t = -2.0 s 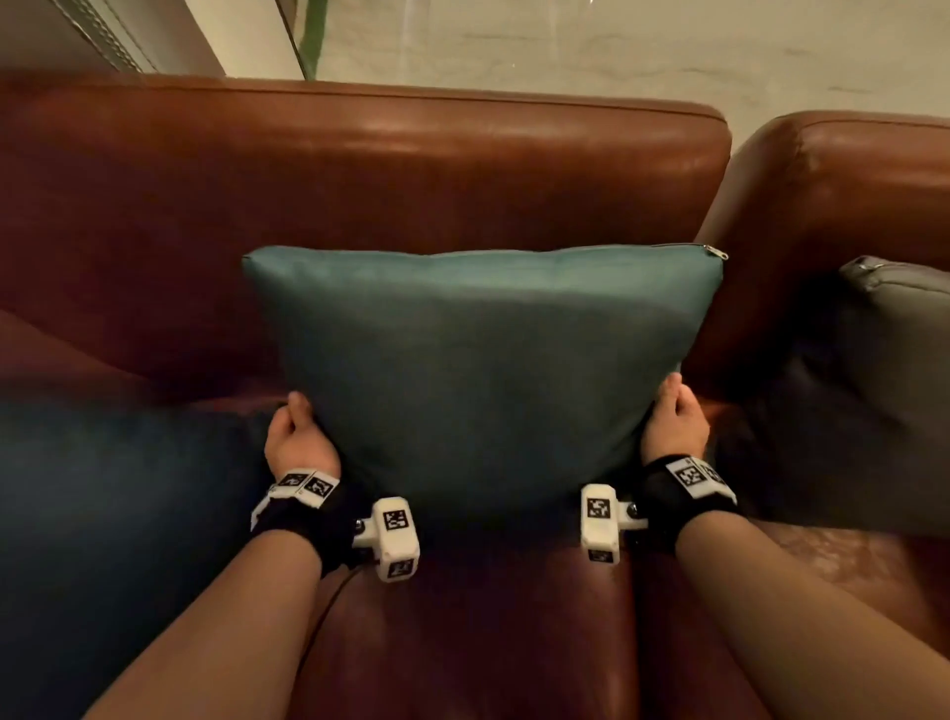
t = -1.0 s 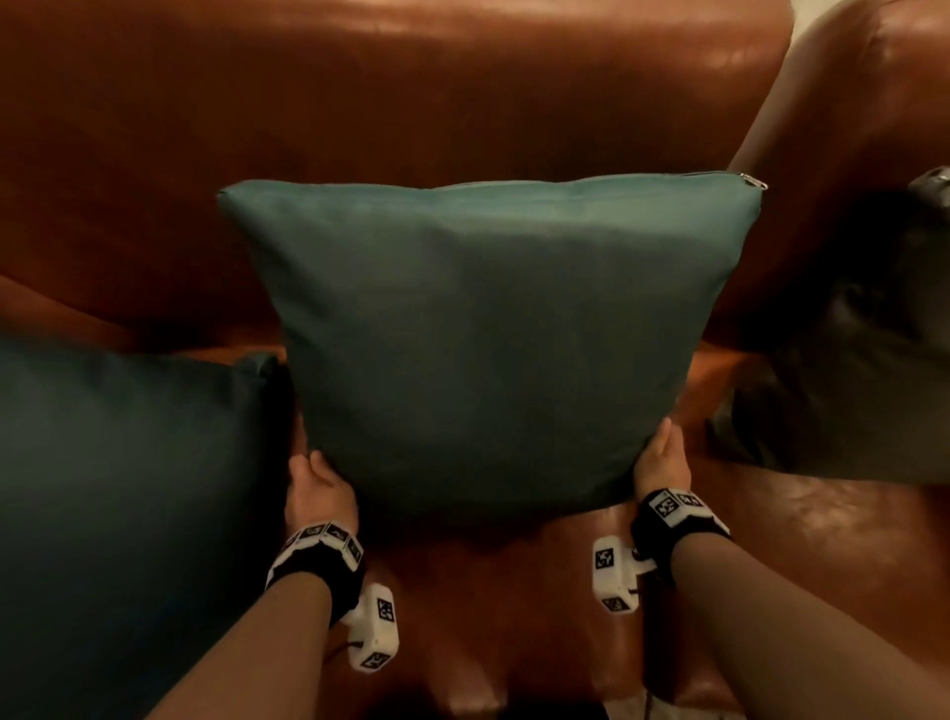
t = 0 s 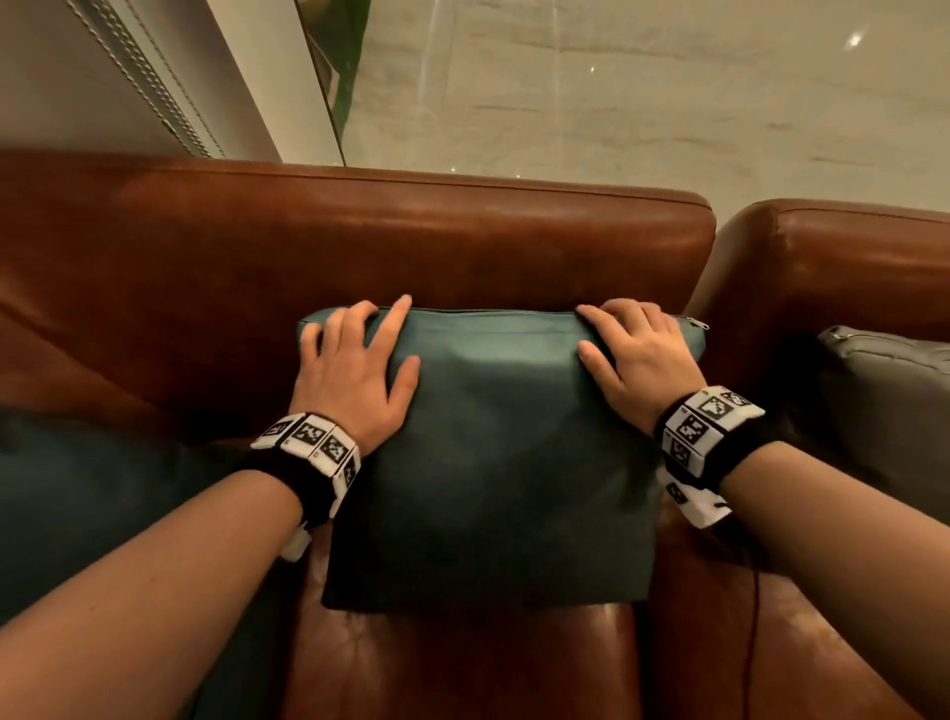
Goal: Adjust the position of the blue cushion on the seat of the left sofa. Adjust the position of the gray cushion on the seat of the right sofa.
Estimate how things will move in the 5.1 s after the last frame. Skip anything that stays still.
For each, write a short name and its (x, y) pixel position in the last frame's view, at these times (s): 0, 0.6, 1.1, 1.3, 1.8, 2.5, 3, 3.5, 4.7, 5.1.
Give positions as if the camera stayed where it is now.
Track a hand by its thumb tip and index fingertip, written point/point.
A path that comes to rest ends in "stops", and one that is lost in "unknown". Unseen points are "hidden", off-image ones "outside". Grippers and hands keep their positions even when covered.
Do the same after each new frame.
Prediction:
teal blue zippered cushion: (497, 453) (491, 455) (492, 447) (492, 448) (494, 441) (492, 440) (492, 436) (488, 438) (468, 447) (468, 447)
left hand: (409, 360)/(397, 310) (369, 326)/(345, 334) (288, 347)/(309, 356) (287, 340)/(302, 360) (296, 358)/(316, 375) (295, 412)/(309, 417) (306, 478)/(317, 487) (339, 549)/(316, 522) (408, 382)/(386, 320) (893, 464)/(821, 399)
right hand: (583, 343)/(587, 303) (608, 317)/(603, 319) (689, 350)/(673, 361) (695, 352)/(685, 360) (687, 387)/(674, 388) (688, 427)/(656, 430) (673, 474)/(660, 479) (678, 505)/(685, 496) (747, 392)/(746, 355) outside

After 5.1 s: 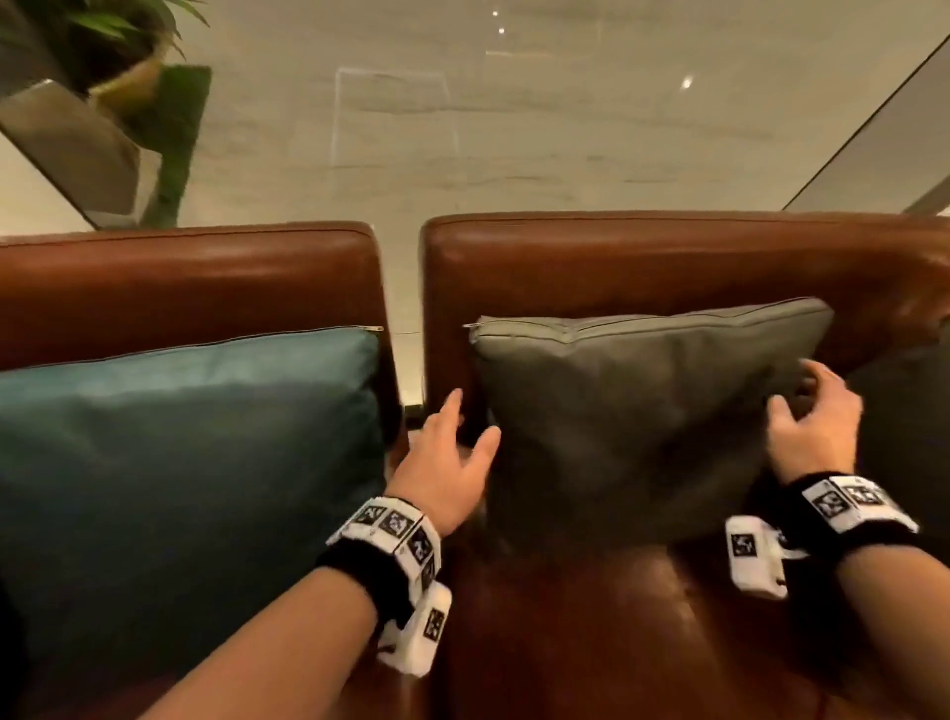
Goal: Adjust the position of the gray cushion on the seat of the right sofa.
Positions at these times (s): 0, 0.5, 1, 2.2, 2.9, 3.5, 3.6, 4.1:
gray zippered cushion: (638, 426) (655, 420) (606, 430) (610, 428) (593, 421) stops
left hand: (495, 430)/(462, 383) (502, 378)/(455, 353) (463, 393)/(409, 368) (530, 361)/(519, 322) (587, 394)/(586, 346) (495, 368)/(486, 325) (506, 352)/(492, 316) (541, 320)/(512, 316)
right hand: (768, 395)/(794, 364) (785, 380)/(801, 350) (729, 379)/(773, 342) (692, 341)/(688, 318) (606, 407)/(597, 357) (656, 373)/(651, 325) (676, 347)/(679, 312) (667, 309)/(666, 303)

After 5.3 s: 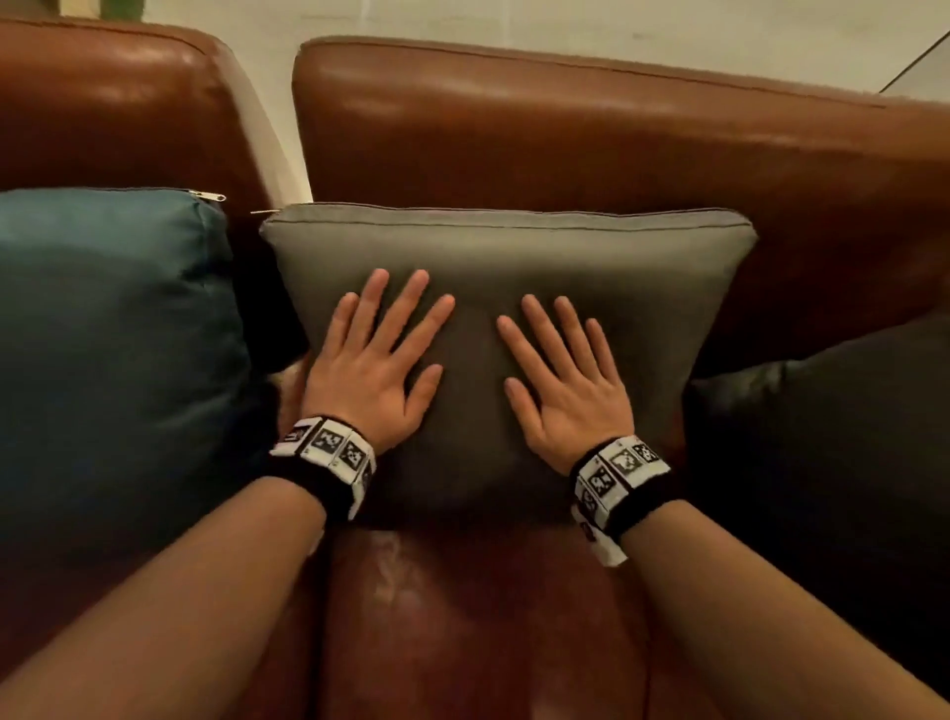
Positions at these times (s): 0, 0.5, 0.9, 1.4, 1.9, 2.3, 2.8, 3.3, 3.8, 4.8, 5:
left hand: (433, 368)/(440, 299) (461, 310)/(469, 234) (508, 358)/(518, 278) (436, 557)/(487, 513) (428, 272)/(422, 193) (340, 218)/(336, 204) (290, 280)/(302, 299) (302, 299)/(318, 332) (315, 327)/(329, 357) (322, 406)/(331, 404) (323, 401)/(336, 400)
right hand: (509, 379)/(506, 319) (565, 398)/(616, 357) (666, 462)/(709, 425) (574, 357)/(597, 286) (594, 282)/(607, 213) (721, 238)/(711, 210) (733, 280)/(703, 295) (747, 314)/(700, 321) (725, 348)/(686, 351) (673, 424)/(663, 420) (678, 413)/(670, 413)

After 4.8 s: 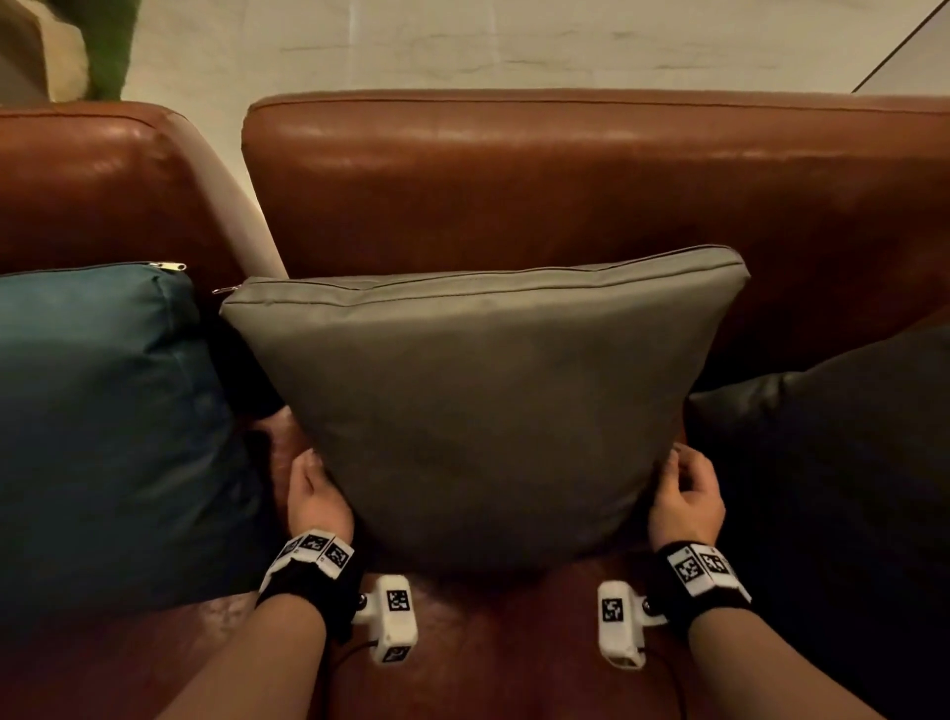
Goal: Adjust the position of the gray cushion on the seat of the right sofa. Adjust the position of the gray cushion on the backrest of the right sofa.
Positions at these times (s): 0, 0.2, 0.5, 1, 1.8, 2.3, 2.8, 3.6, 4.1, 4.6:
gray zippered cushion: (490, 413) (493, 409) (490, 410) (490, 411) (454, 419) (443, 430) (491, 440) outside stops
dark gray zippered cushion: (846, 490) (846, 490) (846, 490) (846, 490) (846, 490) (846, 490) (846, 490) outside outside outside
left hand: (309, 457)/(321, 451) (310, 451)/(325, 447) (310, 453)/(322, 444) (306, 473)/(311, 461) (365, 387)/(358, 335) (334, 290)/(311, 283) (384, 327)/(398, 268) outside outside outside
right hand: (670, 453)/(660, 447) (674, 441)/(666, 441) (669, 424)/(666, 424) (676, 439)/(662, 425) (465, 348)/(464, 295) (565, 276)/(588, 282) (661, 371)/(670, 308) outside outside outside

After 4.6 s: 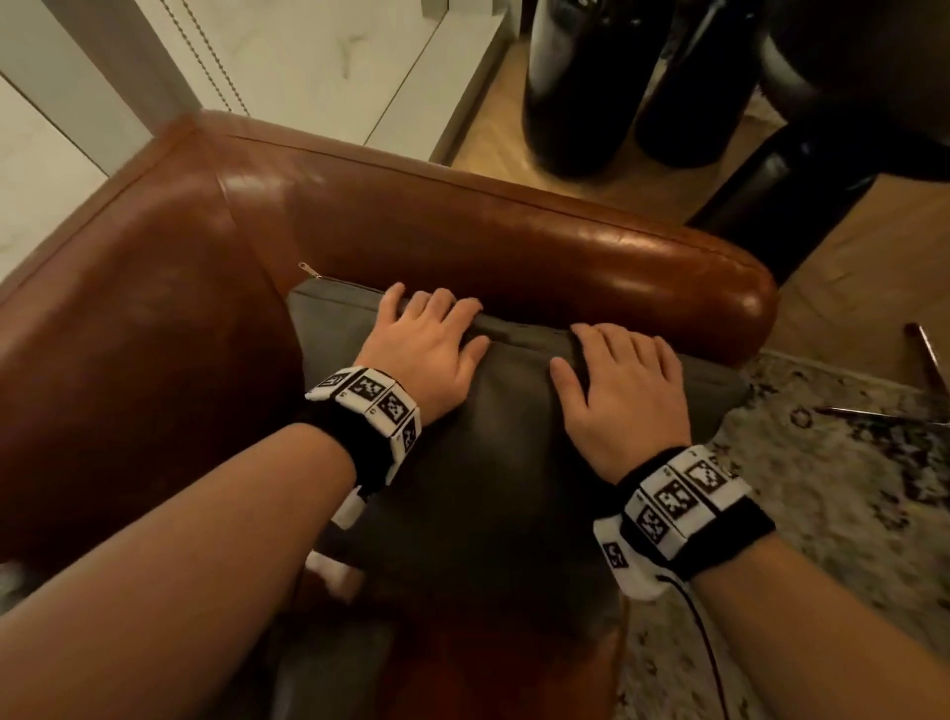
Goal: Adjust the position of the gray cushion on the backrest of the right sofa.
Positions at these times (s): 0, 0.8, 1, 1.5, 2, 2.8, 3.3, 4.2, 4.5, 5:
left hand: (485, 338)/(480, 311) (444, 389)/(466, 336) (439, 368)/(439, 303) (383, 378)/(367, 309) (349, 333)/(345, 281) (477, 397)/(497, 343) (296, 349)/(297, 324) (315, 291)/(321, 327) (295, 307)/(313, 339) (299, 371)/(317, 380)
right hand: (556, 362)/(571, 329) (471, 584)/(443, 533) (498, 501)/(480, 438) (617, 408)/(627, 348) (612, 405)/(625, 350) (486, 450)/(483, 388) (747, 413)/(774, 397) (751, 428)/(722, 414) (717, 442)/(692, 447) (693, 483)/(682, 478)

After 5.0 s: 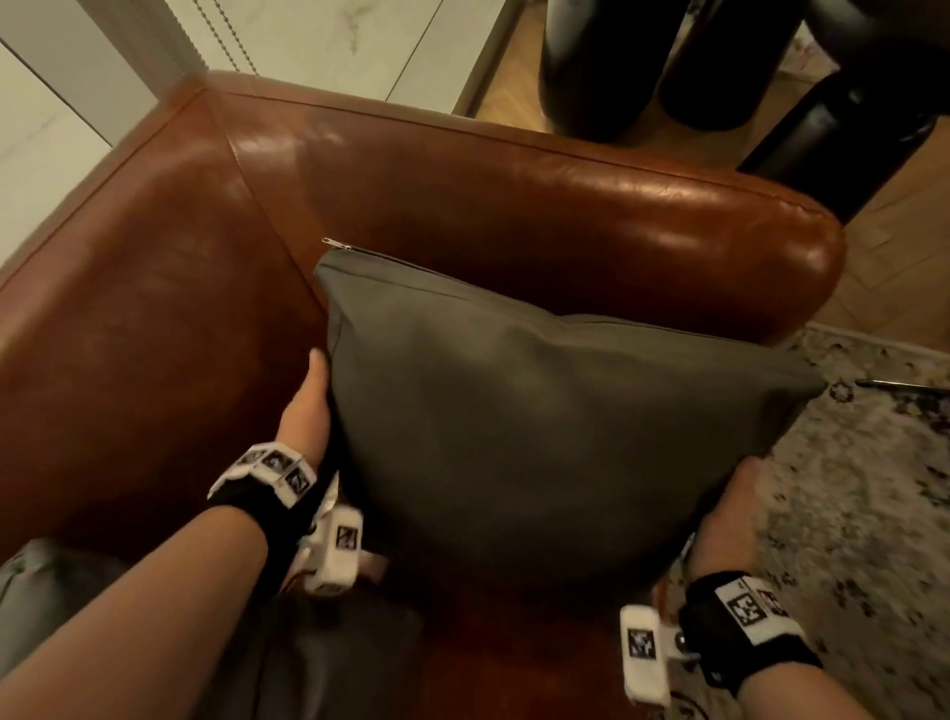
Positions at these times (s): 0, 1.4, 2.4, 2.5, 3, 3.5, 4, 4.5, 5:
dark gray zippered cushion: (542, 430) (528, 425) (524, 449) (522, 449) (524, 447) (529, 433) (529, 438) (530, 441) (530, 429)
left hand: (321, 344)/(339, 355) (343, 451)/(358, 476) (526, 302)/(520, 301) (489, 299)/(479, 296) (429, 278)/(422, 247) (536, 408)/(537, 329) (506, 383)/(528, 321) (513, 275)/(516, 248) (510, 360)/(536, 304)
right hand: (747, 456)/(730, 452) (685, 545)/(687, 526) (594, 324)/(603, 311) (631, 334)/(639, 317) (685, 335)/(688, 308) (560, 397)/(556, 327) (533, 447)/(527, 374) (572, 294)/(578, 270) (513, 442)/(516, 364)

